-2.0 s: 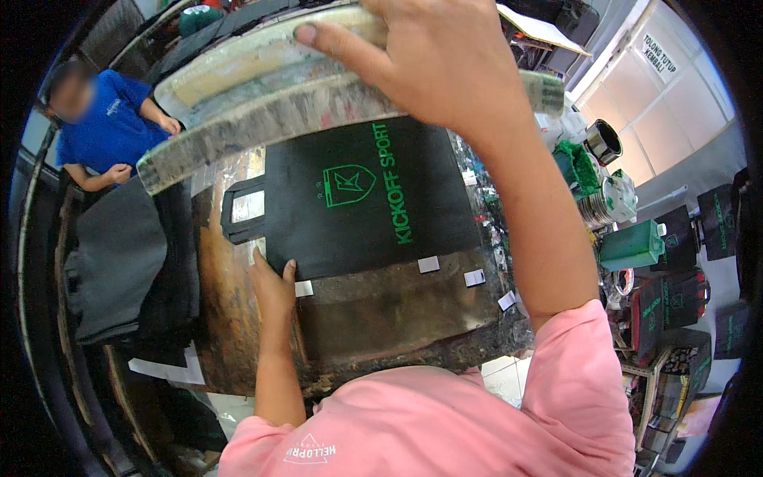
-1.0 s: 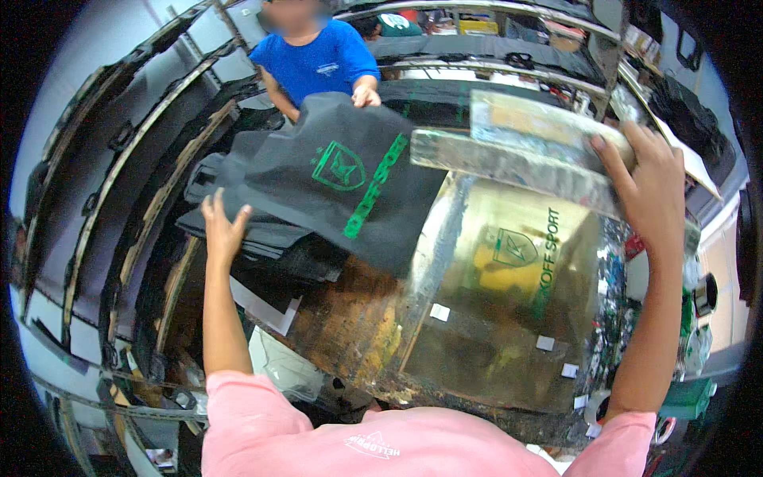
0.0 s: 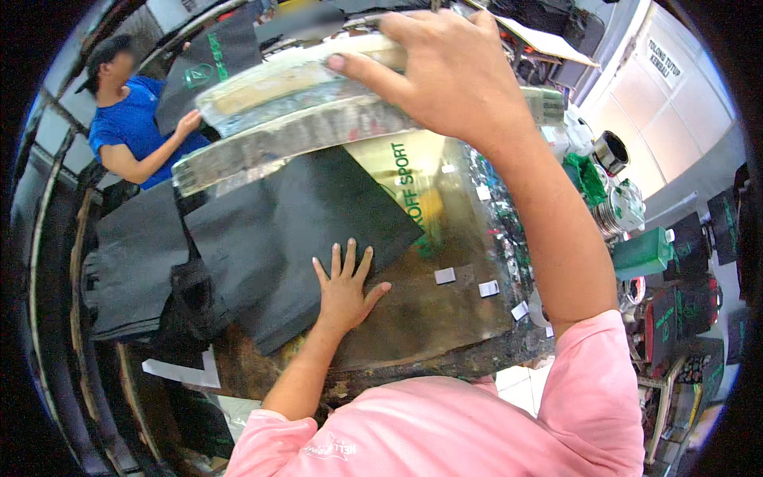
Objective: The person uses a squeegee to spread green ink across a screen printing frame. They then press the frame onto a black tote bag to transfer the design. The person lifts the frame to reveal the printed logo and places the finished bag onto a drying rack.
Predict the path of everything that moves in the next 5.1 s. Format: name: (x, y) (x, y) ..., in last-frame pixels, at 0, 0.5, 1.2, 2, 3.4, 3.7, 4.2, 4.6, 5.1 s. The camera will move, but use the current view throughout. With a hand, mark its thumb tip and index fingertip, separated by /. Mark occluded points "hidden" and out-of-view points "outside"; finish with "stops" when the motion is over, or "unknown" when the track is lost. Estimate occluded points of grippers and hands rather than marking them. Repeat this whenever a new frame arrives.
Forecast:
screen printing frame: (364, 119) (375, 95) (345, 205) (384, 211) (381, 205) (381, 205) (379, 192) (365, 137) (357, 92)
wooden squeegee: (328, 78) (313, 60) (355, 188) (362, 170) (375, 231) (380, 264) (383, 259) (332, 96) (322, 44)
black tote bag: (298, 238) (286, 231) (269, 221) (269, 221) (269, 221) (269, 221) (269, 221) (386, 217) (302, 190)
right hand: (331, 66)/(390, 34) (339, 39)/(391, 46) (398, 200)/(423, 159) (392, 177)/(387, 150) (415, 234)/(411, 217) (423, 269)/(419, 255) (393, 275)/(422, 231) (341, 65)/(419, 77) (329, 28)/(392, 18)

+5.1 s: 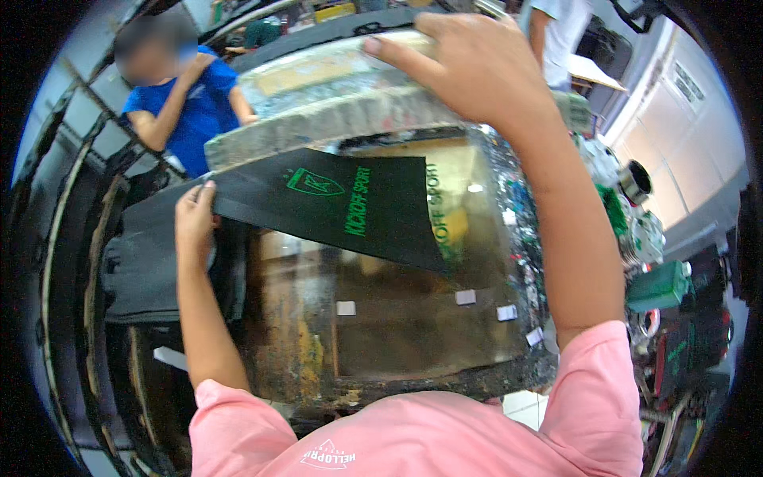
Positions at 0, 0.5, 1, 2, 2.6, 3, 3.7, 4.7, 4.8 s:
screen printing frame: (393, 112) (380, 124) (387, 130) (398, 111) (374, 125) (400, 216) (410, 226) stops
wooden squeegee: (364, 66) (366, 74) (358, 81) (365, 77) (350, 106) (406, 248) (391, 152) (401, 224) (403, 256)
black tote bag: (334, 203) (194, 213) (182, 85) hidden hidden hidden hidden hidden hidden
black tote bag: (143, 262) (152, 255) (159, 249) (410, 207) (299, 224) stops
left hand: (208, 184)/(216, 192) (126, 248)/(131, 253) (177, 295)/(173, 291) (464, 307)/(462, 253) (410, 256)/(371, 218) (357, 319)/(320, 290) (362, 341)/(323, 308) (386, 235)/(359, 229) (392, 270)/(362, 262)
right hand: (371, 51)/(431, 43) (391, 53)/(451, 54) (393, 64)/(450, 65) (375, 47)/(446, 75) (372, 65)/(434, 78) (454, 261)/(455, 228) (422, 157)/(414, 132) (438, 230)/(433, 212) (444, 258)/(438, 246)

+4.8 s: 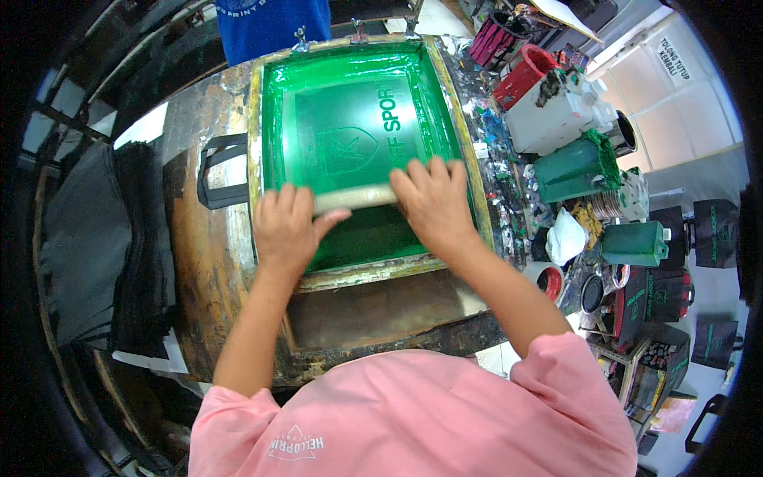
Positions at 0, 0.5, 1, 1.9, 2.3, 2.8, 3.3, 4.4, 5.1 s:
screen printing frame: (360, 157) (364, 151) (347, 79) (323, 26) (332, 25) (327, 30) (335, 14) (336, 44) (353, 139)
wooden squeegee: (355, 198) (373, 253) (317, 2) outside outside outside outside outside (357, 185)
black tote bag: (225, 171) (225, 171) (225, 171) (162, 208) (125, 200) hidden hidden hidden hidden
black tote bag: (86, 244) (86, 244) (86, 244) hidden hidden (87, 239) (218, 197) (359, 159) (222, 176)
left hand: (342, 216)/(304, 210) (308, 286)/(256, 254) (260, 204)/(204, 189) (49, 218)/(51, 194) (67, 258)/(65, 250) (105, 287)/(103, 284) (320, 218)/(307, 211) (379, 268)/(320, 187) (300, 273)/(256, 234)
right hand: (406, 198)/(398, 183) (389, 271)/(405, 237) outside outside outside outside outside outside (412, 195)/(417, 146)

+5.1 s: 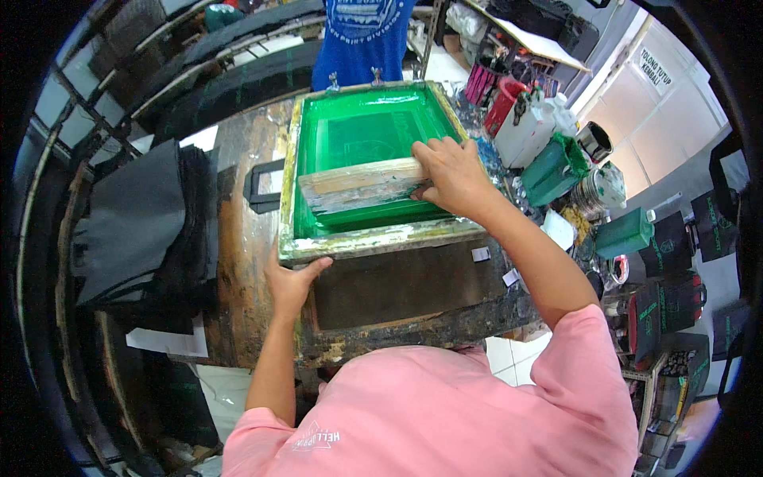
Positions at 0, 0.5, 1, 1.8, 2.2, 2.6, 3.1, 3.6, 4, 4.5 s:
screen printing frame: (376, 157) (376, 177) (380, 170) (380, 170) (380, 170) (387, 155) (373, 79) (368, 70) (357, 69) (354, 72)
wooden squeegee: (379, 185) (370, 181) (357, 97) (373, 188) (383, 225) (381, 214) (360, 28) (350, 23) (347, 25) (352, 20)
black tote bag: (266, 186) (266, 186) (266, 186) (266, 186) (266, 186) (266, 186) (383, 182) (290, 180) (198, 185) (159, 99)
left hand: (330, 258)/(295, 228) (340, 292)/(294, 256) (333, 259)/(280, 210) (361, 200)/(333, 193) (367, 258)/(330, 221) (316, 254)/(276, 235) (311, 241)/(284, 221) (170, 171)/(172, 153) (112, 216)/(98, 213) (138, 252)/(136, 247)
right hand: (419, 193)/(421, 155) (405, 189)/(404, 162) (384, 107)/(381, 80) (408, 196)/(405, 176) (417, 231)/(414, 214) (395, 230)/(421, 192) (369, 18)/(420, 20) (368, 15)/(415, 12) (382, 12)/(427, 10) (389, 10)/(427, 3)

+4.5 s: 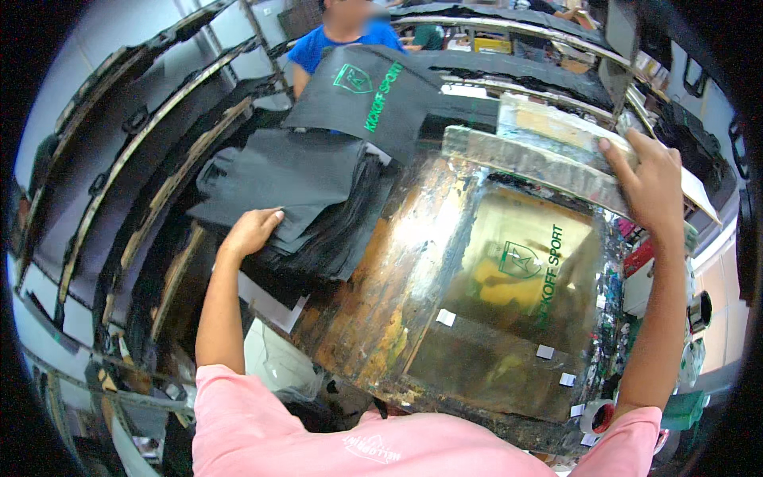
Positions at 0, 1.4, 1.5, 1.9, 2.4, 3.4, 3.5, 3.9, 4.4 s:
screen printing frame: (548, 173) (555, 169) (556, 171) (535, 252) (522, 269) (531, 267) stops
wooden squeegee: (570, 131) (561, 136) (564, 133) (530, 271) (512, 301) (530, 198) (528, 207) (510, 309) (509, 328)
black tote bag: (286, 179) (517, 271) (520, 270) (427, 225) stops
left hand: (284, 216)/(282, 209) (561, 372)/(562, 332) (564, 370)/(561, 324) (458, 305)/(442, 270) (444, 350)/(424, 299) (521, 200)/(501, 184) (518, 209)/(497, 195) (497, 314)/(475, 293) (441, 344)/(421, 302)
right hand: (603, 142)/(628, 142) (596, 130)/(623, 130) (597, 135)/(623, 135) (558, 296)/(577, 265) (538, 322)/(549, 298) (549, 217)/(555, 196) (550, 225)/(555, 207) (542, 322)/(542, 308) (512, 344)/(539, 326)

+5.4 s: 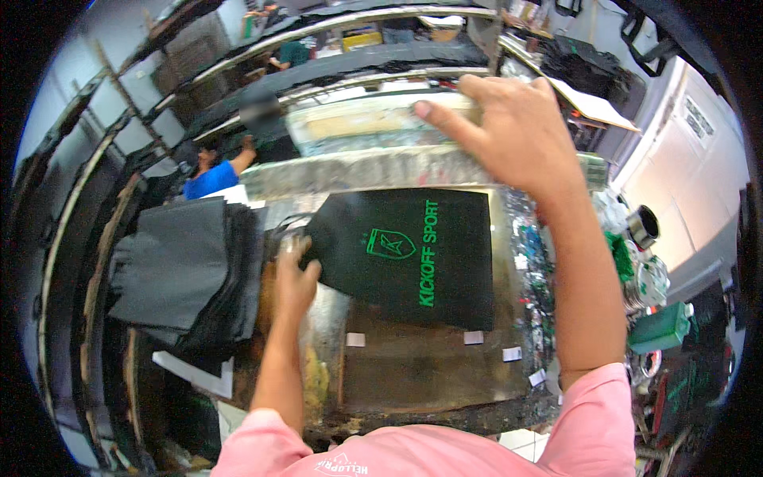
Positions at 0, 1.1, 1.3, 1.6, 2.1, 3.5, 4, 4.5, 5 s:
screen printing frame: (411, 167) (413, 162) (413, 162) (408, 172) (411, 181) (410, 146) (420, 254) (424, 266) (423, 257)
wooden squeegee: (399, 119) (406, 120) (404, 122) (402, 132) (405, 139) (369, 118) (423, 276) (417, 247) (408, 179)
black tote bag: (403, 253) (224, 250) (223, 248) (201, 209) (201, 209) hidden hidden hidden hidden
black tote bag: (169, 265) hidden hidden hidden (179, 256) (424, 268) (312, 257) stops
left hand: (313, 265)/(306, 240) (152, 270)/(145, 255) (154, 273)/(147, 259) (139, 279)/(130, 275) (178, 311)/(175, 307) (475, 351)/(464, 297) (364, 347)/(326, 309) (369, 373)/(328, 327) (369, 305)/(327, 252)
right hand: (423, 115)/(472, 112) (448, 114)/(493, 120) (446, 116)/(493, 121) (445, 124)/(489, 126) (437, 133)/(484, 133) (411, 87)/(463, 103) (464, 293)/(468, 257) (453, 257)/(449, 229) (439, 193)/(433, 166)

